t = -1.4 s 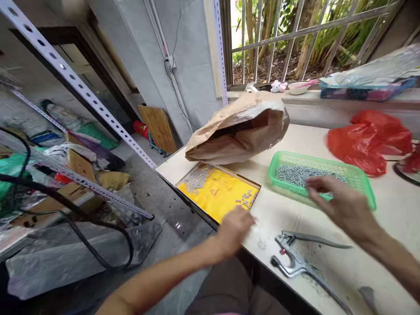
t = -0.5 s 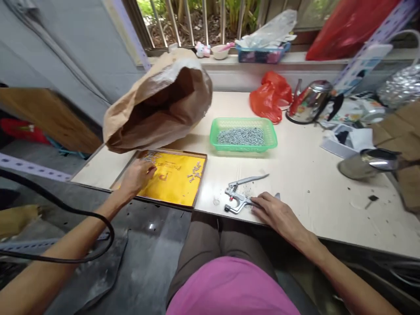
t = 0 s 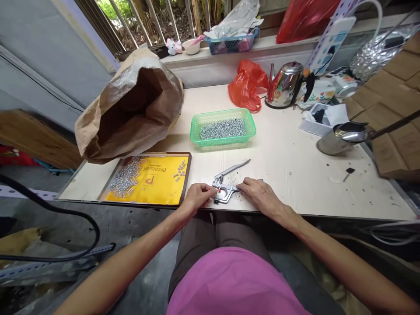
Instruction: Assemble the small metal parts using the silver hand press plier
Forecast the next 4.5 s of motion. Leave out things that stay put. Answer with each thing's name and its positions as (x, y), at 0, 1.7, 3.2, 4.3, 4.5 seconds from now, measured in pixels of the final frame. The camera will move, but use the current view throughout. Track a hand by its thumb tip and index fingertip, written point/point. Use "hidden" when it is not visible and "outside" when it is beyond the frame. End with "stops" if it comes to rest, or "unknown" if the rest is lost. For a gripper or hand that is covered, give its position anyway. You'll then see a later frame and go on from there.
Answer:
silver hand press plier: (226, 189) (231, 171) (238, 184) (223, 191) (218, 197)
left hand: (219, 191)/(216, 194) (223, 197)/(214, 205) (238, 190)/(236, 183) (246, 238)/(246, 226) (171, 198)/(176, 195)
right hand: (242, 191)/(239, 191) (213, 202)/(203, 174) (244, 188)/(244, 182) (216, 199)/(218, 201) (207, 199)/(209, 203)

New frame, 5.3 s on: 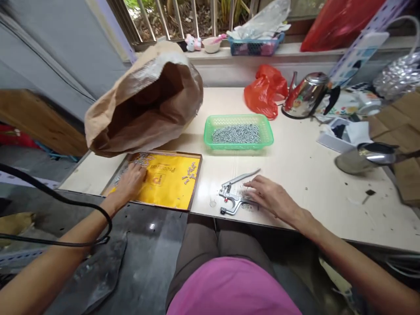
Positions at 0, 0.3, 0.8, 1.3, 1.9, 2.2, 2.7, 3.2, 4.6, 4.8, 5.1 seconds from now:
silver hand press plier: (235, 196) (235, 198) (236, 197) (237, 197) (235, 193) (236, 196) (247, 202) (249, 203) (227, 213) (230, 210) (230, 210)
small metal pin: hidden (189, 181) (229, 199) (228, 203) (227, 205) (227, 207) hidden hidden hidden hidden hidden
left hand: (147, 175)/(145, 180) (188, 180)/(186, 180) (235, 202)/(224, 207) (235, 205)/(222, 209) (235, 206)/(222, 210) (229, 206)/(220, 214) (253, 211)/(249, 190) (251, 206)/(246, 203) (143, 180)/(147, 179) (141, 173)/(144, 176) (144, 171)/(145, 174)
right hand: (249, 191)/(244, 187) (255, 203)/(249, 203) (258, 203)/(251, 204) (255, 206)/(252, 201) (254, 206)/(249, 178) (255, 205)/(252, 189) (252, 205)/(248, 193) (251, 205)/(257, 208) (225, 200)/(218, 200) (241, 158)/(239, 152) (249, 158)/(245, 144)

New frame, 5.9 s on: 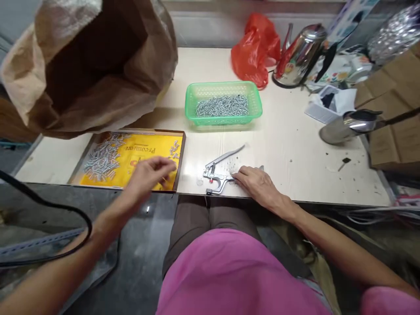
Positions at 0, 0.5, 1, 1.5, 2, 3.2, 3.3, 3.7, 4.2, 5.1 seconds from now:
silver hand press plier: (222, 175) (224, 173) (224, 175) (224, 174) (223, 174) (236, 168) (236, 167) (234, 168) (239, 165) (217, 173)
small metal pin: (175, 165) (215, 182) (215, 184) (216, 184) (215, 184) hidden hidden hidden hidden hidden
left hand: (175, 163)/(173, 165) (216, 183)/(213, 188) (221, 184)/(212, 189) (219, 185)/(212, 191) (221, 185)/(213, 192) (235, 177)/(238, 160) (234, 176)/(236, 159) (235, 170)/(233, 166) (234, 170)/(228, 162) (257, 198)/(254, 179)
right hand: (238, 178)/(234, 178) (243, 175)/(237, 175) (243, 175)/(238, 175) (244, 175)/(238, 176) (239, 178)/(231, 149) (241, 177)/(237, 159) (243, 178)/(238, 158) (241, 167)/(242, 167) (214, 218)/(194, 193) (223, 158)/(218, 158)

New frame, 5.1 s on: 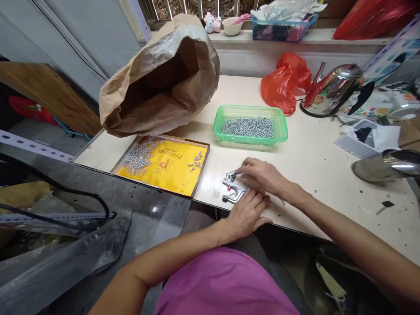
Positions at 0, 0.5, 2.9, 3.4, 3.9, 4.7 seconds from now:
silver hand press plier: (235, 187) (235, 185) hidden (231, 195) stops
left hand: (274, 222)/(272, 201) (249, 232)/(252, 222) (155, 154)/(158, 152) (153, 147)/(158, 151) (120, 162)/(118, 156) (125, 161)/(131, 163)
right hand: (243, 174)/(238, 173) (238, 193)/(239, 192) unknown

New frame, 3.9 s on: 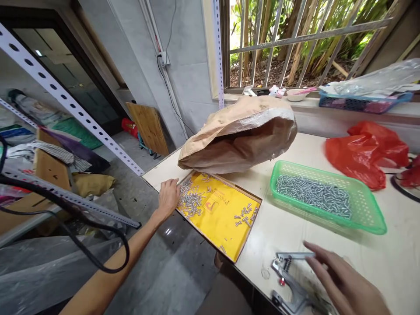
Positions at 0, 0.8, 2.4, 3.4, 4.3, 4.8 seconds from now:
left hand: (180, 186)/(180, 180) (183, 185)/(185, 187) (222, 190)/(223, 193) (207, 176)/(208, 179) (204, 172)/(206, 176) (198, 169)/(201, 170)
right hand: (309, 267)/(304, 248) (266, 202)/(264, 202) (263, 202)/(262, 201) (233, 192)/(229, 188) (214, 180)/(207, 175) (206, 180)/(204, 177)

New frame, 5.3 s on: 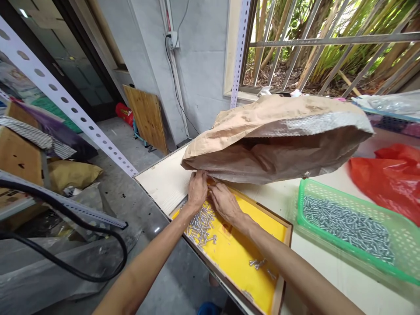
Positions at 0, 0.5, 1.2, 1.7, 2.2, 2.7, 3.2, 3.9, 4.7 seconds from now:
shallow yellow cardboard tray: (232, 242) (232, 243) (232, 243) (232, 243) (233, 241) (236, 242) (233, 242) (235, 242) (240, 253)
left hand: (204, 174)/(207, 175) (204, 175)/(208, 177) (203, 175)/(207, 176) (202, 175)/(206, 175) (203, 174)/(206, 175) (208, 186)/(210, 188) (211, 186)/(210, 191) (210, 189)/(210, 190) (193, 212)/(195, 211)
right hand: (211, 193)/(207, 191) (221, 195)/(214, 190) (210, 194)/(204, 190) (210, 186)/(206, 183) (200, 201)/(198, 199) (208, 232)/(202, 218) (235, 197)/(229, 192) (220, 207)/(218, 209) (249, 277)/(235, 264)

